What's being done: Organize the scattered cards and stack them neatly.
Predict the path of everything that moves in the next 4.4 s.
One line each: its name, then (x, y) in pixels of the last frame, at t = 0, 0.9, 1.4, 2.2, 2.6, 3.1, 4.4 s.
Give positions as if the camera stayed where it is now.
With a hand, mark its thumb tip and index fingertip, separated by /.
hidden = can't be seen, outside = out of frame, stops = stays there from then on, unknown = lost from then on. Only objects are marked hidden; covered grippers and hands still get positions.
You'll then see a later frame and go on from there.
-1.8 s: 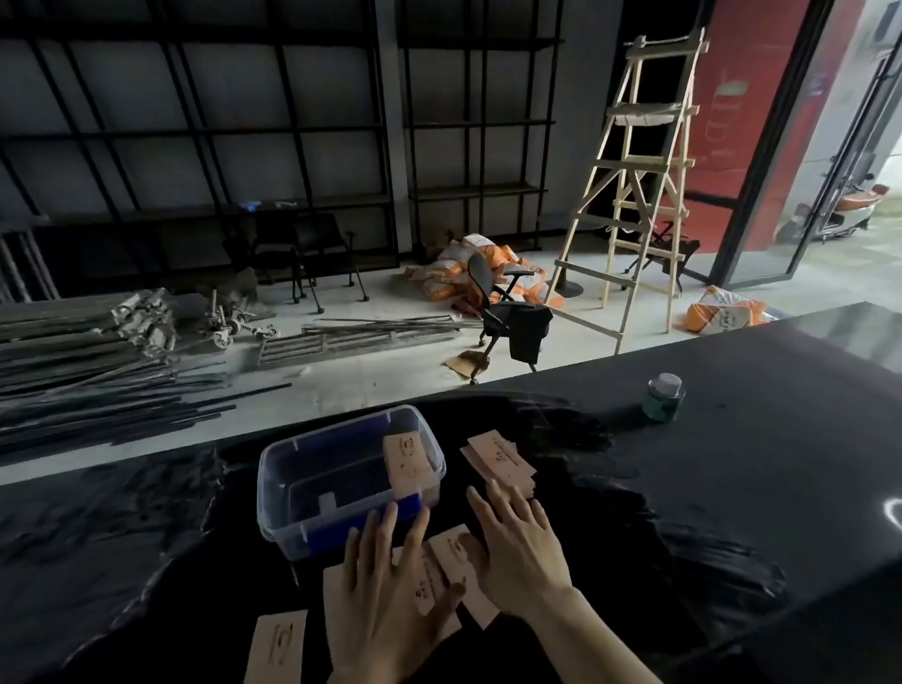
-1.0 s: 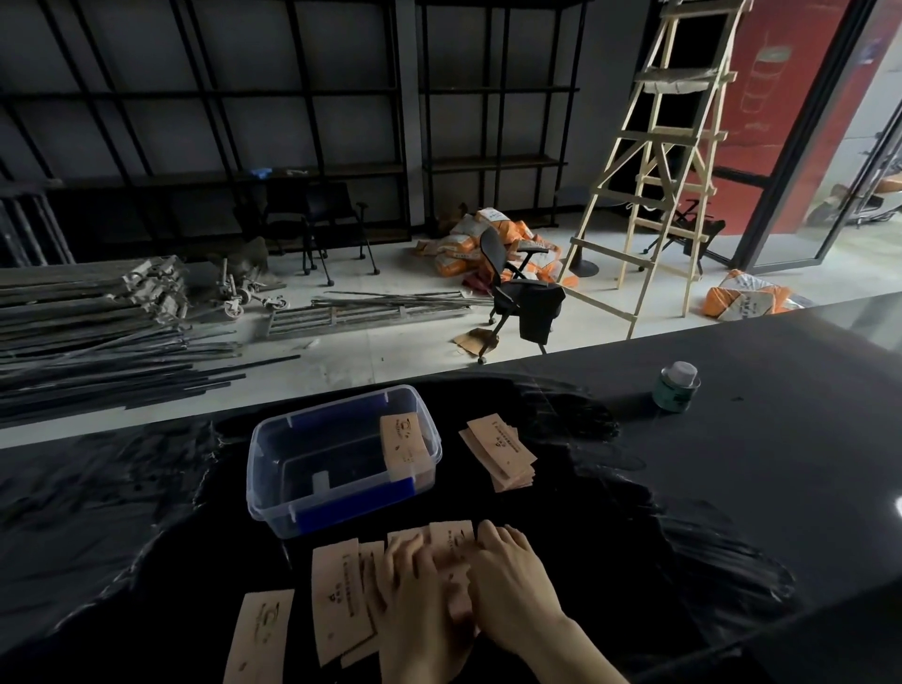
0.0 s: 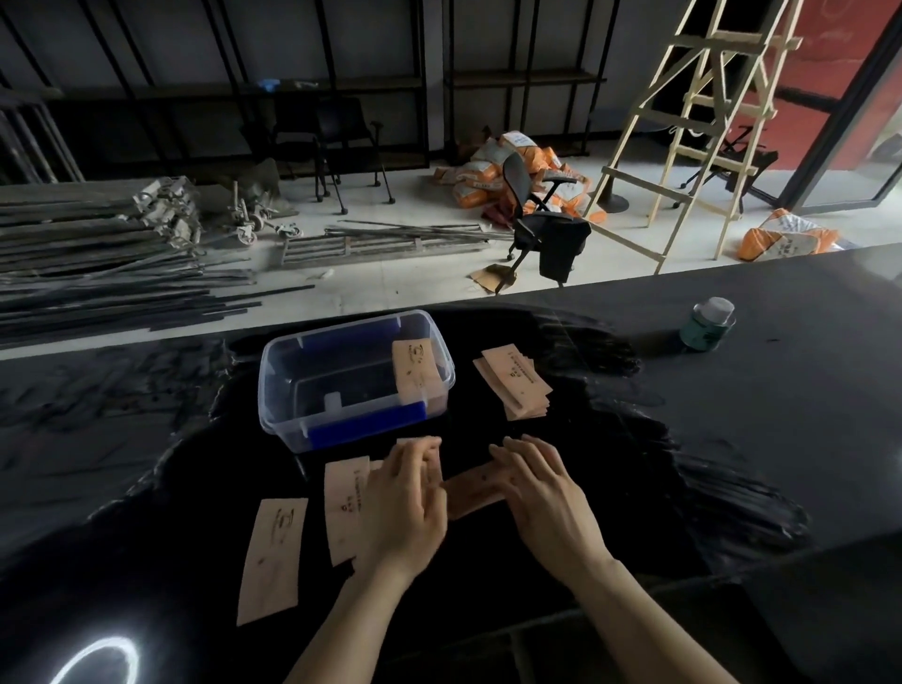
stack of brown cards: (474, 489) (467, 485) (444, 487) (440, 486) (438, 485) (450, 479) (444, 484)
few overlapping brown cards: (347, 508) (347, 508) (367, 489) (378, 491) (379, 500) hidden hidden
left hand: (440, 484)/(441, 443) (448, 465)/(469, 450) (377, 485)/(346, 446) (380, 471)/(375, 439) (386, 508)/(365, 460) (435, 462)/(449, 437) (441, 455)/(432, 426)
right hand: (506, 490)/(496, 448) (486, 494)/(481, 442) (472, 488)/(469, 447) (469, 489)/(465, 450) (471, 484)/(466, 444) (470, 494)/(464, 437) (463, 490)/(458, 444)

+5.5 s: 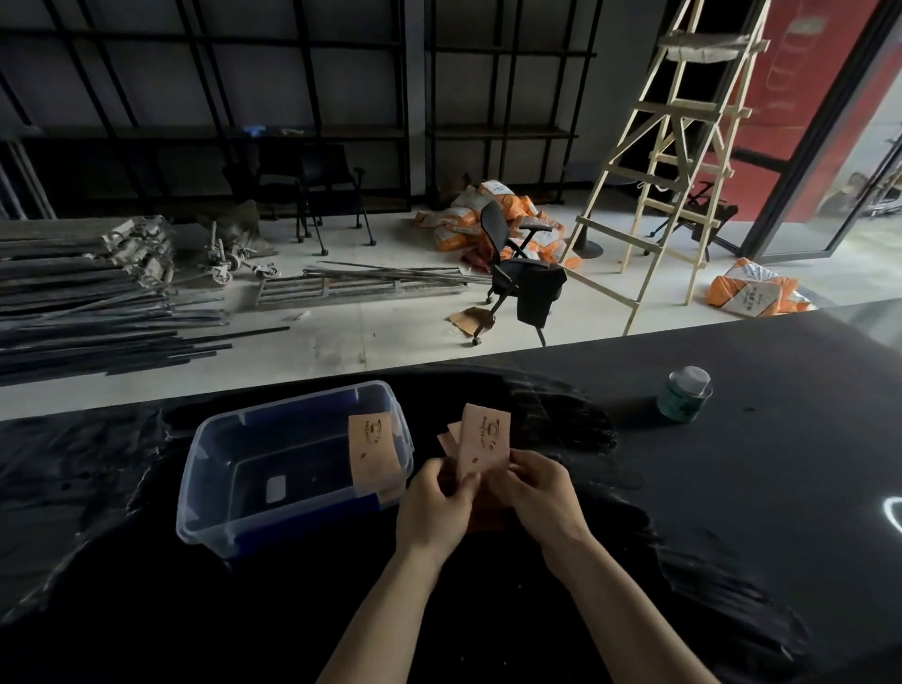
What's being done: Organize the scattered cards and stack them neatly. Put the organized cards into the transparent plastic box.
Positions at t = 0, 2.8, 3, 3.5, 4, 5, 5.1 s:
stack of brown cards: (483, 448) (321, 584) (311, 602) (299, 598) (300, 595) (298, 551) (292, 544)
left hand: (478, 466)/(462, 464) (310, 625)/(315, 555) (300, 629)/(329, 554) (229, 556)/(268, 540) (229, 574)/(258, 557) (304, 578)/(280, 542) (296, 573)/(280, 541)
right hand: (491, 472)/(486, 460) (392, 503)/(366, 515) (347, 537)/(338, 554) (356, 537)/(333, 566) (352, 538)/(331, 567) (295, 575)/(317, 526) (290, 567)/(310, 521)

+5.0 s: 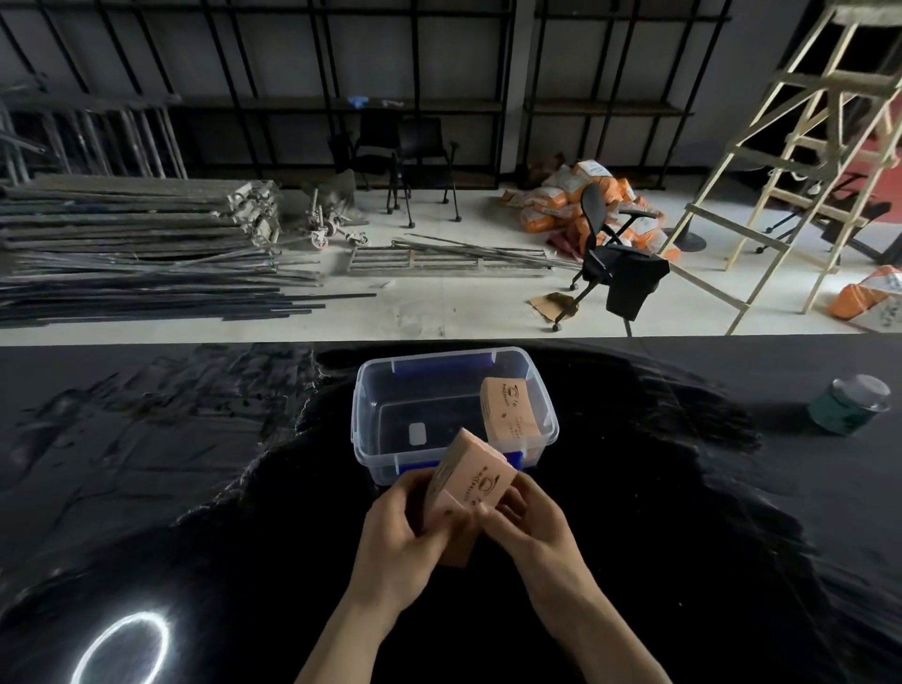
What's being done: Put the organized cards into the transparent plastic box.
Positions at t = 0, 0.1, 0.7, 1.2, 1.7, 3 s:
stack of brown cards: (468, 487) (465, 480) (384, 452) (407, 424) (454, 432) (466, 452)
clear plastic box with blue latches: (452, 412) (452, 412) (453, 412) (458, 452) (445, 447) (445, 447)
left hand: (476, 511)/(447, 477) (473, 505)/(448, 476) (381, 449)/(371, 432) (404, 417)/(396, 409) (457, 427)/(435, 429) (466, 449)/(449, 423)
right hand: (474, 507)/(481, 469) (470, 499)/(476, 463) (447, 479)/(451, 431) (441, 564)/(445, 494) (573, 461)/(585, 419) (563, 467)/(583, 427)

